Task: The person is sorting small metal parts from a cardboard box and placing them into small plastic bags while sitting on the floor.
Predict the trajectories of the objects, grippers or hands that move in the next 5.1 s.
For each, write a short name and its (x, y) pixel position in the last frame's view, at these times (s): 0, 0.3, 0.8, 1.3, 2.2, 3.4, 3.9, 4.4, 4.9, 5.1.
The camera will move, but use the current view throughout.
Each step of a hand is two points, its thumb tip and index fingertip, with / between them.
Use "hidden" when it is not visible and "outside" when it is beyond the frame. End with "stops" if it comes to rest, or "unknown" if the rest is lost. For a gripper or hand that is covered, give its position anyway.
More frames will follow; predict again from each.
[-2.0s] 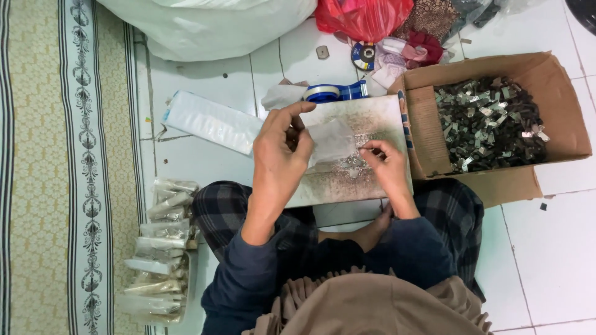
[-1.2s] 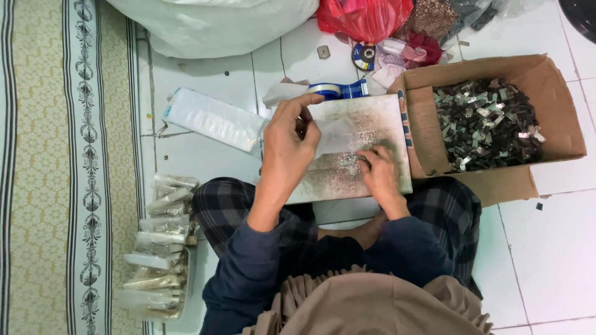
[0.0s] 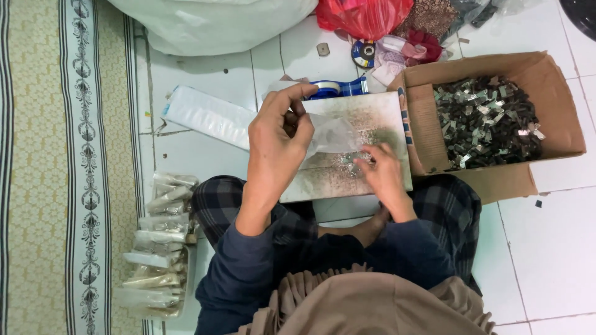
small clear plastic bag: (332, 135) (339, 143) (340, 138) (330, 131) (339, 137) (344, 136) (350, 133) (343, 135) (347, 137) (354, 134)
stack of small metal pieces: (292, 120) (309, 131) (309, 130) (291, 123) (305, 131) (310, 129) (319, 126) (309, 125) (311, 126) (323, 125)
left hand: (301, 118)/(314, 89) (312, 128)/(325, 105) (313, 125)/(326, 102) (302, 119)/(312, 91) (312, 126)/(326, 101) (317, 125)/(330, 100) (324, 123)/(337, 98) (315, 122)/(328, 96) (319, 119)/(333, 92) (329, 120)/(344, 94)
right hand: (357, 159)/(361, 149) (355, 171)/(361, 164) (376, 140)/(382, 136) (348, 165)/(356, 158) (356, 168)/(359, 165) (354, 172)/(356, 169) (368, 134)/(374, 122) (346, 164)/(346, 156) (365, 153)/(367, 148) (388, 145)/(389, 137)

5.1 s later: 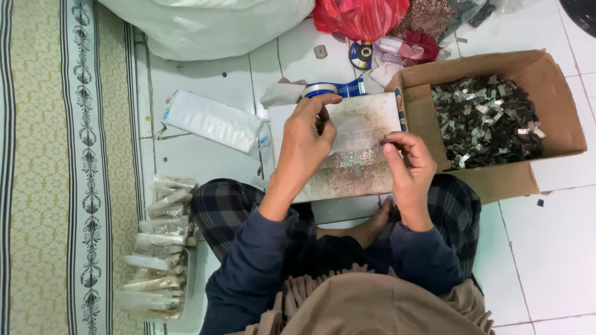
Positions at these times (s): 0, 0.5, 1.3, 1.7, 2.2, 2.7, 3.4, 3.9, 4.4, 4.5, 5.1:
small clear plastic bag: (350, 134) (345, 131) (340, 134) (335, 128) (328, 136) (333, 135) (335, 139) (331, 136) (337, 139) (336, 140) (329, 143)
stack of small metal pieces: (319, 125) (306, 118) (305, 123) (301, 118) (296, 127) (304, 127) (301, 123) (301, 128) (310, 125) (309, 128) (305, 132)
left hand: (325, 120)/(339, 94) (315, 114)/(330, 85) (312, 121)/(324, 95) (305, 121)/(317, 94) (299, 128)/(310, 101) (307, 131)/(321, 105) (310, 119)/(326, 92) (307, 124)/(321, 102) (312, 123)/(326, 100) (312, 122)/(325, 99) (309, 131)/(326, 110)
right hand: (384, 144)/(386, 136) (369, 135)/(369, 128) (364, 151)/(369, 146) (364, 120)/(362, 111) (337, 173)/(340, 169) (348, 165)/(351, 159) (352, 159)/(359, 147) (347, 160)/(355, 156) (362, 139)/(366, 133) (357, 131)/(360, 123) (342, 170)/(349, 154)

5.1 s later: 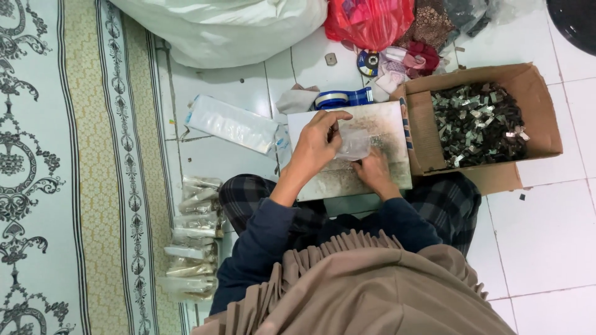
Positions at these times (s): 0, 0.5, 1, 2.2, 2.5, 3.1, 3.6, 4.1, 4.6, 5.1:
small clear plastic bag: (353, 144) (350, 145) (354, 148) (334, 153) (334, 167) (339, 188) (341, 201) (354, 152) (342, 186) (341, 183)
stack of small metal pieces: (332, 134) (326, 131) (329, 130) (311, 129) (317, 139) hidden hidden hidden hidden hidden
left hand: (335, 133)/(351, 115) (330, 129)/(345, 110) (335, 128)/(350, 106) (323, 134)/(334, 114) (330, 145)/(340, 125) (282, 156)/(289, 141) (316, 194)/(331, 177) (324, 133)/(336, 126) (322, 185)/(331, 169) (327, 187)/(330, 182)
right hand: (352, 165)/(359, 150) (375, 144)/(380, 140) (364, 168)/(373, 160) (360, 145)/(358, 124) (327, 168)/(332, 149) (339, 177)/(336, 172) (341, 179)/(336, 174) (353, 132)/(350, 126) (346, 173)/(341, 158) (346, 186)/(346, 180)

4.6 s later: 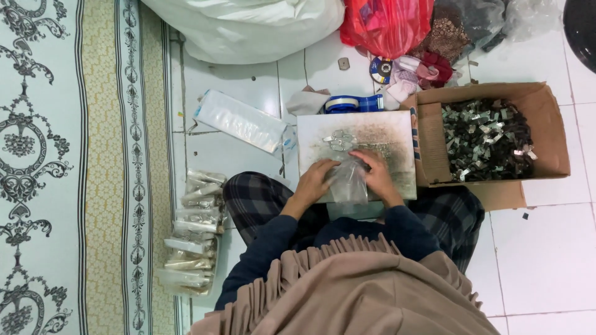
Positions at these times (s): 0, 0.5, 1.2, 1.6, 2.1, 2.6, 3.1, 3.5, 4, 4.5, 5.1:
small clear plastic bag: (348, 181) (348, 178) (344, 170) (340, 177) (345, 178) (344, 176) (344, 176) (344, 175) (344, 168) stops
left hand: (329, 179)/(339, 163) (333, 182)/(337, 177) (334, 172)/(335, 176) (323, 173)/(328, 185) (344, 199)/(346, 177) (339, 194)/(345, 181) (341, 191)/(341, 178) (340, 187)/(340, 177) (330, 172)/(333, 164) (332, 174)/(338, 168) (330, 171)/(330, 169)
right hand: (353, 169)/(350, 153) (352, 182)/(352, 175) (354, 168)/(357, 175) (356, 175)/(362, 179) (357, 179)/(351, 168) (345, 196)/(346, 176) (349, 193)/(347, 175) (354, 181)/(353, 177) (354, 169)/(358, 157) (351, 172)/(354, 163) (354, 168)/(357, 164)

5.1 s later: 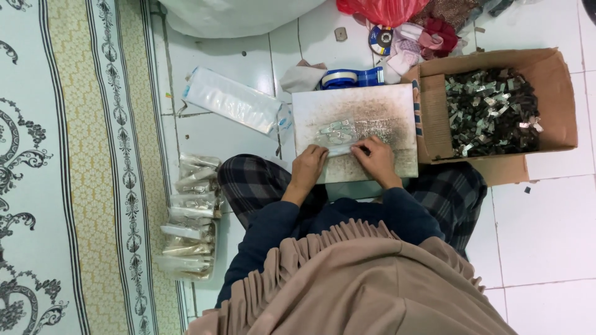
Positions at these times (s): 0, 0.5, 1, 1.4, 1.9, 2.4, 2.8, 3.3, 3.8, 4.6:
left hand: (326, 154)/(326, 151) (325, 156)/(326, 150) (324, 149)/(325, 144) (328, 145)/(337, 141) stops
right hand: (351, 149)/(354, 146) (349, 153)/(351, 143) (351, 141)/(356, 140) (349, 139)/(357, 137) (373, 83)/(373, 79) (374, 81)/(376, 80) (369, 76)/(368, 76) (379, 75)/(375, 69) (387, 71)/(388, 62) (389, 76)/(393, 65)

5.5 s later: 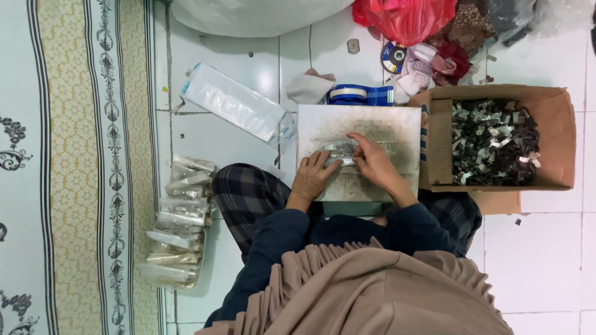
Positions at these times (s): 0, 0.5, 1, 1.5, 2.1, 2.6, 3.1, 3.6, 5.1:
right hand: (354, 161)/(349, 134) (353, 159)/(345, 128) (354, 159)/(371, 127) (352, 163)/(357, 149) (353, 162)/(356, 158) (353, 165)/(355, 162) (356, 170)/(358, 167) (354, 164)/(355, 161) (352, 168)/(355, 159)

